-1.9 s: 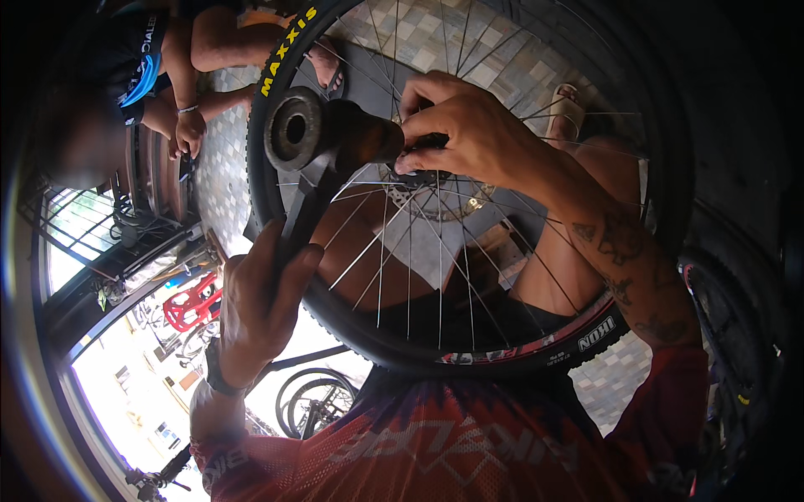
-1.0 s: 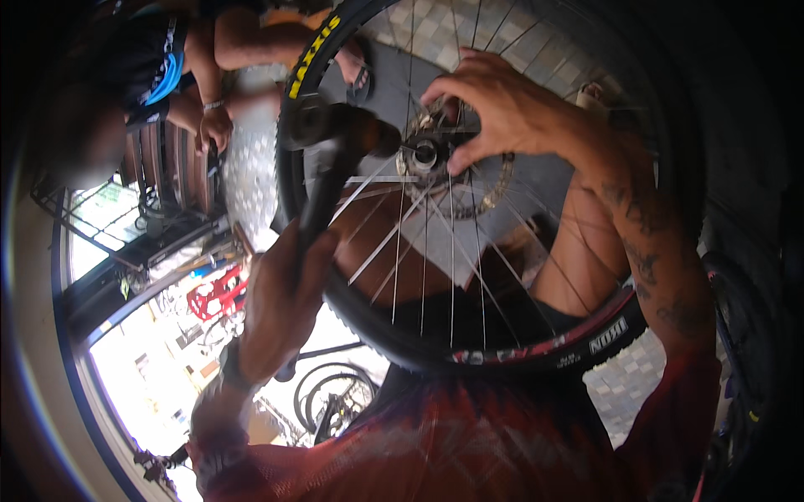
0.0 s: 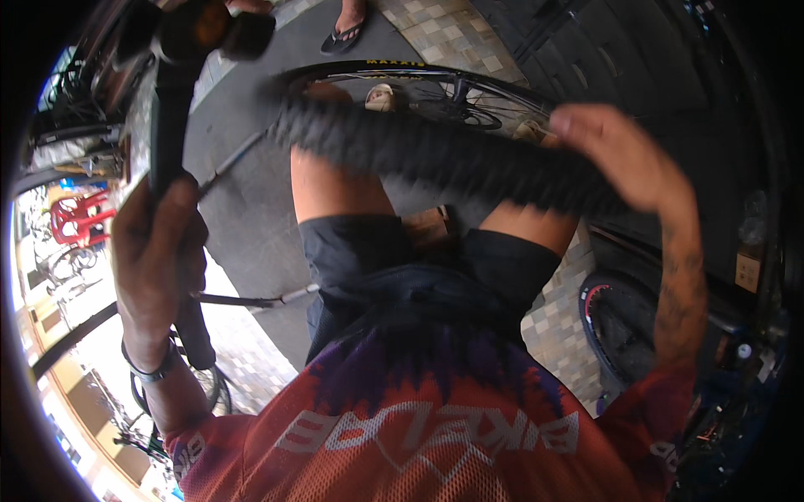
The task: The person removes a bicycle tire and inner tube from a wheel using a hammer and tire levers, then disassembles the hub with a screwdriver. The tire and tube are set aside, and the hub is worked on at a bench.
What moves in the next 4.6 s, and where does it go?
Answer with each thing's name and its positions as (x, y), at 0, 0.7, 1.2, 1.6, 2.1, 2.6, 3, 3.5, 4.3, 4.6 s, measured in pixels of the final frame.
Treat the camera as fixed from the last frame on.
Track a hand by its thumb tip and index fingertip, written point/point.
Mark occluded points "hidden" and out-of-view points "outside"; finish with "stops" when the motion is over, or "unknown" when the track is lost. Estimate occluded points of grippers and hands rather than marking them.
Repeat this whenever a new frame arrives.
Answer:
Maxxis bicycle wheel with disc rotor: (446, 132) (464, 95) (417, 208) (448, 155) (460, 86) (462, 96) (471, 100) (483, 103) (484, 110) (475, 111)
black-handled hammer: (170, 157) (176, 274) (156, 241) (287, 145) (311, 134) (342, 107) (393, 86) (388, 41) (337, 55) (364, 71)
thin metal punch rod: hidden hidden hidden hidden (510, 97) (491, 122) (496, 122) hidden hidden hidden
left hand: (184, 182)/(191, 203) (181, 273)/(194, 291) (158, 245)/(180, 255) (299, 155)/(296, 181) (318, 149)/(314, 172) (347, 127)/(334, 148) (391, 109)/(363, 117) (383, 54)/(358, 66) (333, 79)/(325, 106) (361, 103)/(345, 120)
right hand: (544, 122)/(545, 138) outside/(534, 5) (454, 311)/(481, 301) (452, 291)/(462, 293) (497, 88)/(496, 73) (476, 112)/(474, 96) (473, 110)/(477, 93) (480, 106)/(476, 65) (471, 106)/(471, 92) (473, 116)/(473, 88)

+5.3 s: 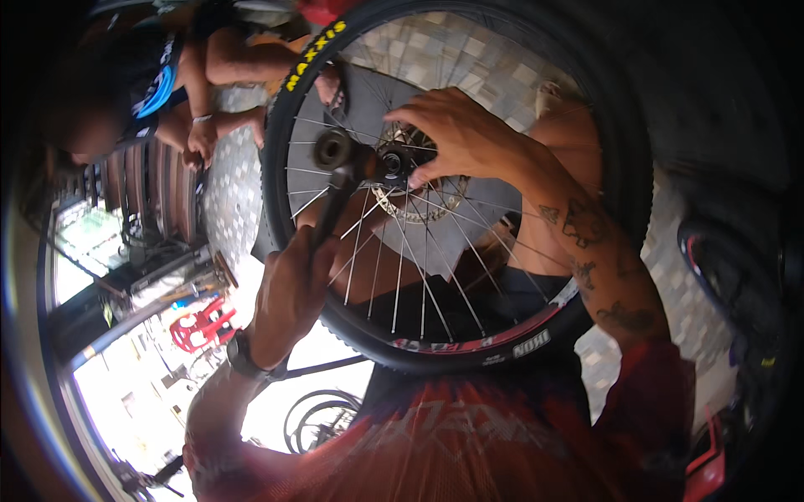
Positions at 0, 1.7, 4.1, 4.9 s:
Maxxis bicycle wheel with disc rotor: (440, 169) (368, 171) (380, 88) (439, 197)
black-handled hammer: (327, 220) (254, 320) (268, 166) (335, 215)
thin metal punch rod: hidden (415, 305) (615, 103) (489, 111)
dark gray rag: hidden hidden (578, 117) (535, 119)
left hand: (329, 245)/(307, 242) (258, 313)/(262, 300) (223, 95)/(232, 89) (355, 203)/(357, 210)
right hand: (416, 183)/(388, 122) (332, 129)/(294, 90) (572, 85)/(566, 84) (494, 118)/(513, 129)

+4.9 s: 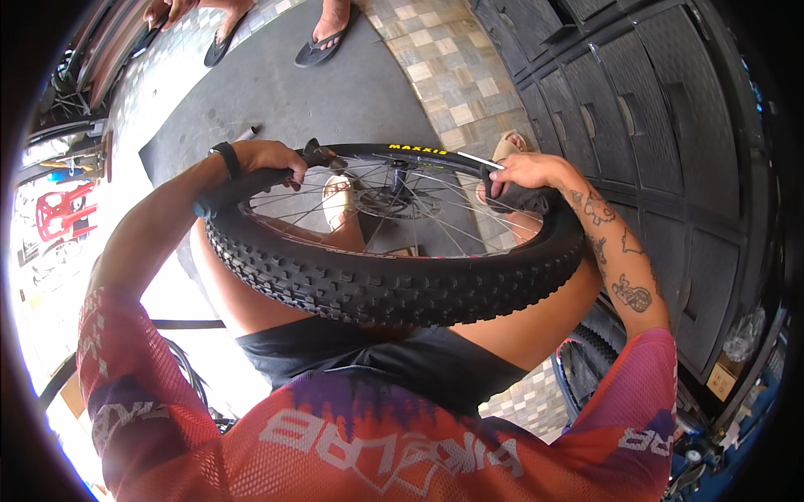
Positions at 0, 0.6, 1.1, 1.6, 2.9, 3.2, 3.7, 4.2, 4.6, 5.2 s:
Maxxis bicycle wheel with disc rotor: (396, 220) (432, 166) (438, 212) (462, 189) (457, 200) (420, 197) (408, 186) (415, 189) (432, 196) (453, 201)
black-handled hammer: (270, 176) (242, 162) (282, 195) (348, 236) (322, 172) (392, 176) (511, 111) (498, 135) (491, 142) (470, 145)
thin metal punch rod: (480, 161) (582, 185) (623, 280) (410, 280) hidden hidden hidden hidden hidden hidden
dark gray rag: (518, 197) (619, 214) (579, 275) (501, 272) (501, 272) (460, 288) (490, 269) (462, 271) stops
left hand: (301, 175)/(296, 182) (253, 171)/(250, 160) (288, 203)/(281, 184) (341, 287)/(368, 253) (309, 235)/(309, 189) (368, 223)/(366, 166) (504, 186)/(491, 145) (481, 181)/(466, 151) (480, 180)/(461, 157) (474, 177)/(451, 161)
right hand: (490, 178)/(496, 195) (582, 229)/(582, 241) (606, 296)/(583, 286) (408, 333)/(406, 313) (467, 179)/(467, 169) (504, 189)/(515, 153) (552, 223)/(559, 213) (547, 192)/(552, 180) (524, 188)/(532, 169) (480, 190)/(488, 167)

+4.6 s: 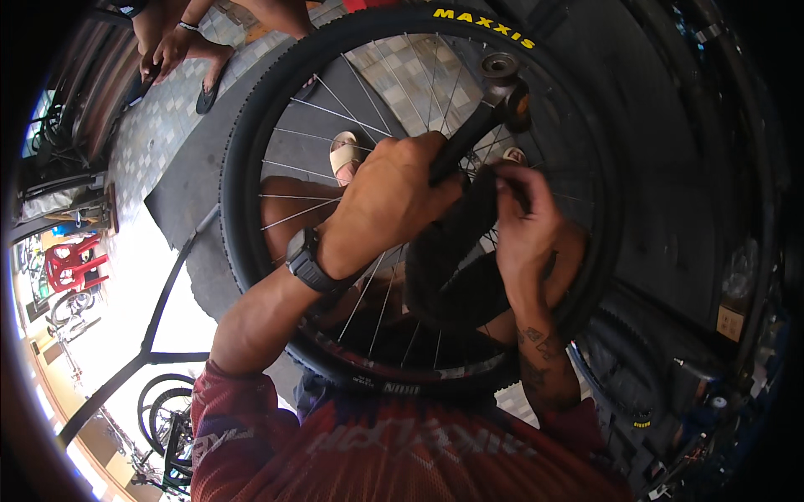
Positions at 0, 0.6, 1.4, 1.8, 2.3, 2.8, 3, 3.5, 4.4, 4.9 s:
Maxxis bicycle wheel with disc rotor: (421, 201) (431, 202) (432, 197) (430, 199) (427, 203) (421, 204) (421, 205) (426, 206) (414, 215) (435, 133)
black-handled hammer: (459, 148) (455, 155) (536, 215) (555, 223) (653, 211) (614, 233) (554, 233) (481, 225) (240, 389) (203, 376)
dark gray rag: (452, 264) (451, 260) (451, 258) (447, 257) (446, 257) (440, 257) (440, 259) (447, 260) (534, 343) hidden
left hand: (455, 180)/(437, 165) (449, 178)/(430, 169) (344, 232)/(326, 205) (351, 232)/(337, 223) (375, 204)/(359, 191) (341, 204)/(326, 211) (342, 233)/(330, 220) (300, 223)/(291, 232) (195, 295)/(196, 308) (207, 312)/(208, 310)
right hand: (495, 181)/(499, 164) (459, 189)/(462, 169) (441, 199)/(452, 173) (445, 190)/(461, 175) (439, 189)/(456, 183) (440, 186)/(457, 179) (439, 186)/(456, 178) (450, 190)/(467, 179) (381, 373)/(420, 335) (496, 290)/(524, 223)

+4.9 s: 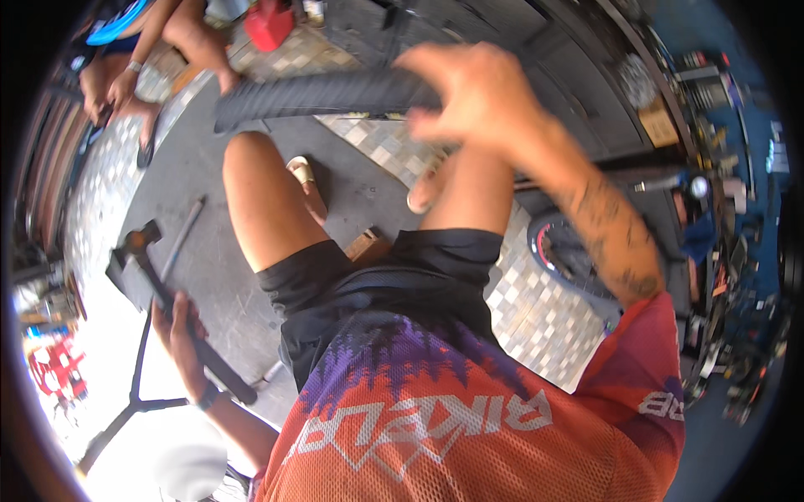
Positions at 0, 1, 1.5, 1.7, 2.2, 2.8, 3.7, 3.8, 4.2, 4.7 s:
Maxxis bicycle wheel with disc rotor: (345, 98) hidden hidden hidden (433, 97) stops
black-handled hammer: (173, 307) (285, 226) stops
thin metal punch rod: hidden (262, 131) (274, 144) (270, 129) hidden hidden hidden hidden hidden hidden
dark gray rag: hidden hidden hidden hidden (570, 343) (570, 262) (555, 164) (566, 156) (485, 212) (445, 130)
small metal bearing ring: hidden hidden hidden hidden hidden (323, 352) (373, 349) (418, 356) (522, 241) (478, 128)
left hand: (178, 293)/(179, 296) (254, 157)/(249, 162) (280, 152)/(275, 161) (275, 145)/(275, 145) (402, 54)/(413, 60) (588, 165)/(616, 161) (555, 110)/(570, 131) (528, 133)/(551, 152) (495, 217)/(504, 203) (454, 122)/(464, 117)

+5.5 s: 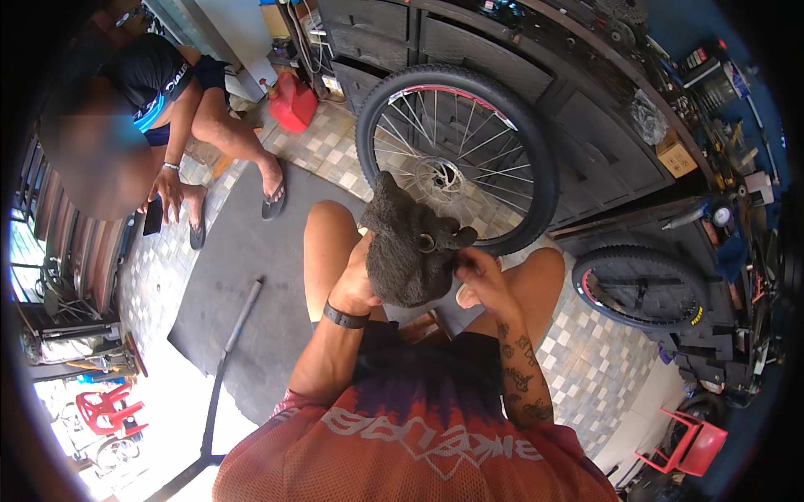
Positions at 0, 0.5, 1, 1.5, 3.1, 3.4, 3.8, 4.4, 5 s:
dark gray rag: (408, 245) (421, 237) (427, 242) (436, 228) (428, 266) (415, 250) (410, 243) (426, 229) (402, 249)
black cylindrical hub part: (464, 237) hidden hidden hidden hidden (488, 252) (489, 243) (492, 232) (663, 71)
left hand: (395, 242)/(404, 208) (413, 262)/(428, 229) (430, 268)/(442, 243) (434, 261)/(445, 231) (438, 259)/(444, 226) (425, 265)/(434, 232) (413, 271)/(427, 258) (440, 239)/(446, 221) (403, 230)/(406, 217)
right hand: (451, 267)/(451, 245) (465, 276)/(465, 255) (478, 268)/(474, 249) (489, 250)/(486, 229) (478, 261)/(459, 240) (492, 270)/(474, 259) (448, 272)/(466, 240) (478, 235)/(488, 216) (637, 67)/(660, 66)

